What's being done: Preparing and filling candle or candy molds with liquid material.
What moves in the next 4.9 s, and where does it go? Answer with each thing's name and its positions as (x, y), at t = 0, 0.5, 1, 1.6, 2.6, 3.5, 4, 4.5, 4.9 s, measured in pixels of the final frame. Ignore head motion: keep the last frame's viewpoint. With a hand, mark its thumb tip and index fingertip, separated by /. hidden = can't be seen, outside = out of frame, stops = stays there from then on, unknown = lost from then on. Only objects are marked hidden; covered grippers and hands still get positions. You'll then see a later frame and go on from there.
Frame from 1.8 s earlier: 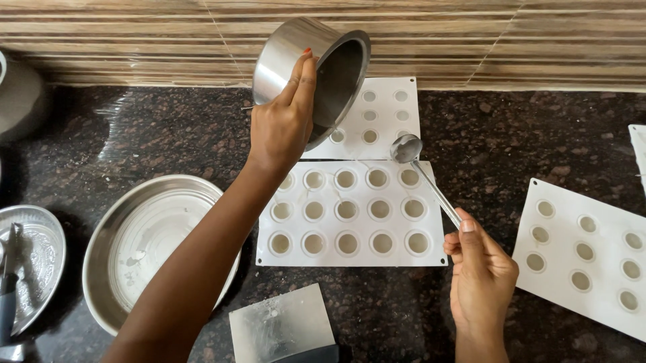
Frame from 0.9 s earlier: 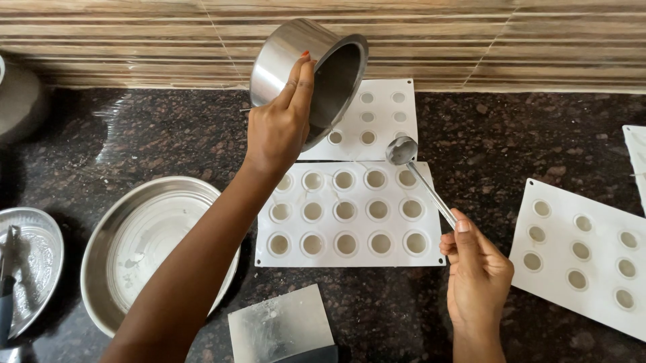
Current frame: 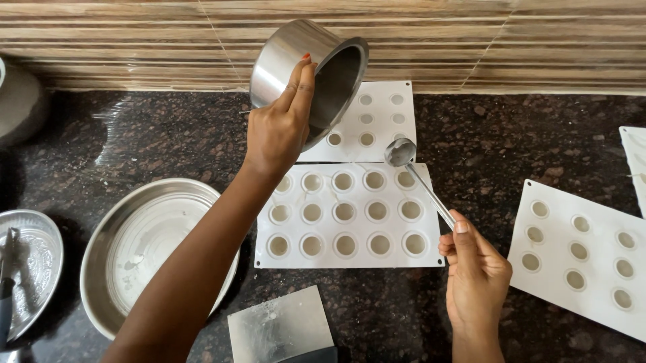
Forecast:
steel pot: (311, 84) (313, 84) (315, 81) (319, 77) (330, 75) (235, 99) (53, 254) (15, 301) (46, 295)
small steel ladle: (419, 178) (418, 179) (417, 178) (416, 177) (416, 177) (393, 183) (259, 228) (181, 270) (81, 291)
left hand: (295, 93)/(303, 58) (296, 96)/(307, 60) (296, 98)/(312, 61) (304, 106)/(318, 65) (320, 110)/(331, 82) (190, 108)/(167, 75) (40, 267)/(25, 240) (47, 304)/(8, 289) (69, 293)/(41, 276)
right hand: (462, 228)/(454, 215) (462, 226)/(451, 213) (458, 226)/(450, 213) (458, 225)/(449, 213) (458, 226)/(448, 213) (452, 228)/(442, 215) (331, 238)/(329, 228) (248, 266)/(251, 256) (168, 292)/(163, 271)

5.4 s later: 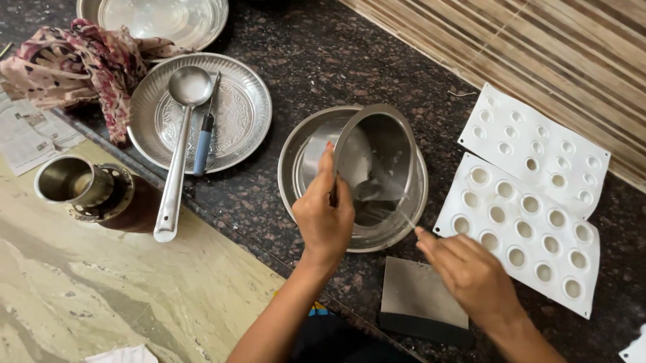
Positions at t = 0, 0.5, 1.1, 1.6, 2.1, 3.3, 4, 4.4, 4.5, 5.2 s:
steel pot: (365, 169) (376, 174) (389, 179) (397, 181) (358, 93) (278, 24) stops
small steel ladle: (390, 205) (390, 209) (408, 195) (404, 204) (363, 121) (293, 23) stops
white silicone mold with large round cavities: (523, 230) (523, 230) (523, 230) (523, 230) (523, 230) (523, 230) (532, 230) (532, 234) (528, 234) (535, 237)
left hand: (337, 177)/(326, 142) (342, 177)/(333, 142) (338, 170)/(327, 143) (351, 178)/(340, 159) (295, 88)/(300, 80) (369, 192)/(369, 180) (464, 175)/(451, 176) (478, 170)/(467, 174) (477, 169)/(465, 173) (481, 173)/(470, 173)
right hand: (422, 251)/(418, 229) (413, 242)/(410, 219) (428, 239)/(426, 220) (417, 223)/(432, 203) (492, 216)/(505, 206) (567, 337)/(576, 337) (623, 261)/(607, 269) (617, 254)/(601, 257) (612, 254)/(598, 256) (620, 258)/(607, 256)

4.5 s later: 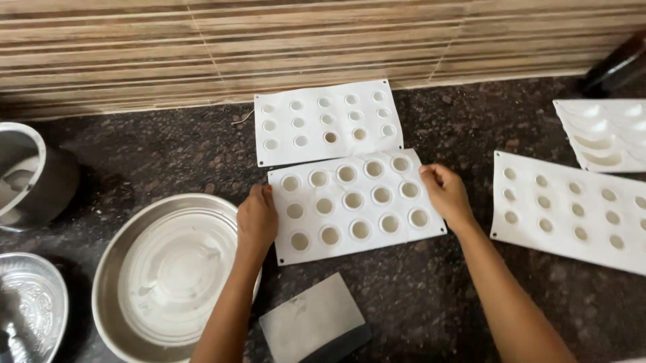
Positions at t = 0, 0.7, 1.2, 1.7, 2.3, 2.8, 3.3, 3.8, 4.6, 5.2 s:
white silicone mold with large round cavities: (353, 204) (356, 203) (360, 203) (365, 207) (382, 222) (425, 250) (509, 288) outside outside outside
left hand: (269, 188)/(267, 194) (271, 191)/(268, 193) (271, 189)/(271, 191) (277, 190)/(278, 194) (290, 201)/(288, 202) (328, 216)/(328, 219) (404, 233)/(399, 233) (546, 252)/(533, 253) outside outside
right hand: (425, 170)/(422, 175) (429, 170)/(425, 172) (436, 169)/(431, 174) (441, 173)/(436, 176) (465, 190)/(460, 192) (519, 220)/(512, 219) (620, 269)/(605, 266) outside outside outside

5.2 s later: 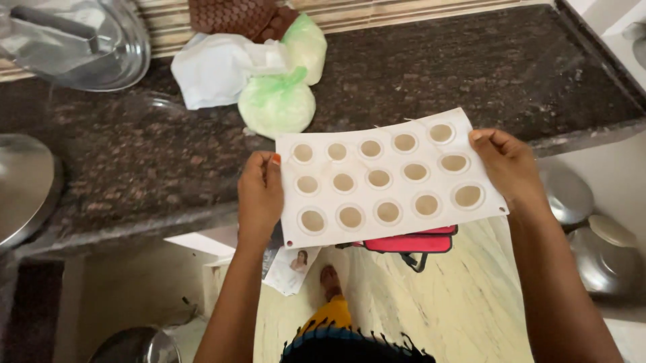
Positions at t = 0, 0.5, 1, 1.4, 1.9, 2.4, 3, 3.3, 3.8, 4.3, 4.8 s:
white silicone mold with large round cavities: (381, 180) (431, 109) (426, 83) (429, 78) (433, 80) (431, 79) (427, 59) (424, 59) (429, 63) stops
left hand: (276, 158)/(277, 161) (340, 91)/(340, 97) (344, 62)/(343, 67) (348, 59)/(347, 64) (352, 64)/(350, 67) (352, 63)/(349, 68) (349, 103)/(354, 109) (345, 103)/(350, 109) (347, 104)/(354, 111) stops
right hand: (476, 135)/(469, 140) (506, 77)/(499, 80) (499, 64)/(491, 69) (502, 62)/(495, 68) (504, 68)/(498, 73) (499, 65)/(491, 74) (509, 97)/(499, 102) (510, 92)/(501, 96) (519, 94)/(509, 96) (521, 93)/(512, 96) (512, 94)/(503, 98)

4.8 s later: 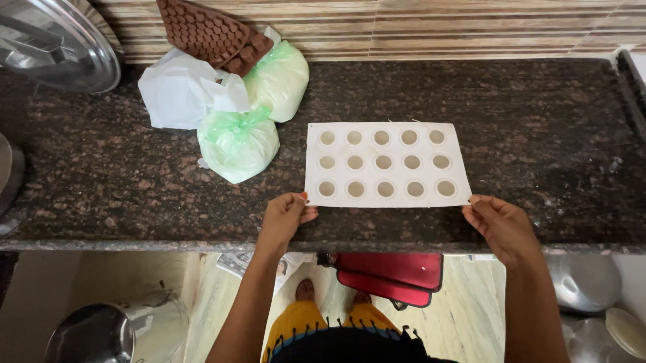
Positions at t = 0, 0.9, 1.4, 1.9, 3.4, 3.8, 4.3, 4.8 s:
white silicone mold with large round cavities: (385, 164) (362, 170) (362, 170) hidden hidden hidden hidden hidden
left hand: (300, 195)/(310, 200) (261, 231)/(269, 227) outside outside outside outside outside outside
right hand: (478, 200)/(470, 200) (465, 197)/(470, 198) (336, 283)/(335, 282) outside outside outside outside outside

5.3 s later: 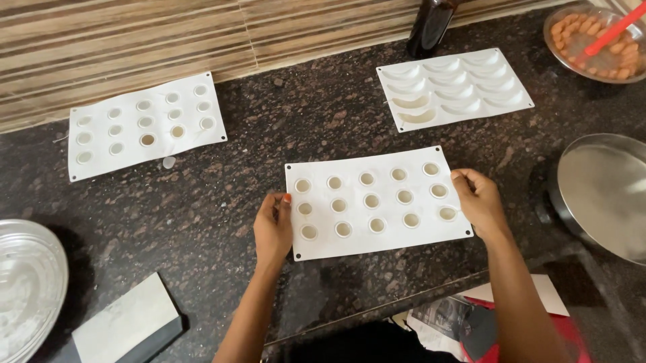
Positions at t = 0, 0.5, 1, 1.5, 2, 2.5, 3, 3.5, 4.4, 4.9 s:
white silicone mold with small round cavities: (372, 202) (374, 205) (392, 201) (413, 195) (412, 196) (430, 192) stops
white silicone mold with crescent cavities: (454, 89) (454, 89) (454, 89) (454, 89) (454, 89) (454, 89) (438, 97) (400, 102) (389, 98) (389, 100)
left hand: (287, 197)/(289, 201) (286, 203)/(290, 204) (305, 194)/(309, 196) (330, 187)/(332, 191) (332, 192)/(332, 196) (365, 117)/(363, 119) (370, 120)/(372, 116) (329, 130)/(330, 129) (325, 122)/(327, 124) (324, 125)/(324, 127)
right hand: (454, 175)/(447, 178) (455, 174)/(449, 176) (479, 172)/(474, 172) (498, 166)/(490, 167) (488, 170)/(481, 174) (531, 102)/(535, 104) (499, 93)/(500, 93) (460, 101)/(470, 91) (365, 120)/(361, 100) (365, 123)/(359, 102)

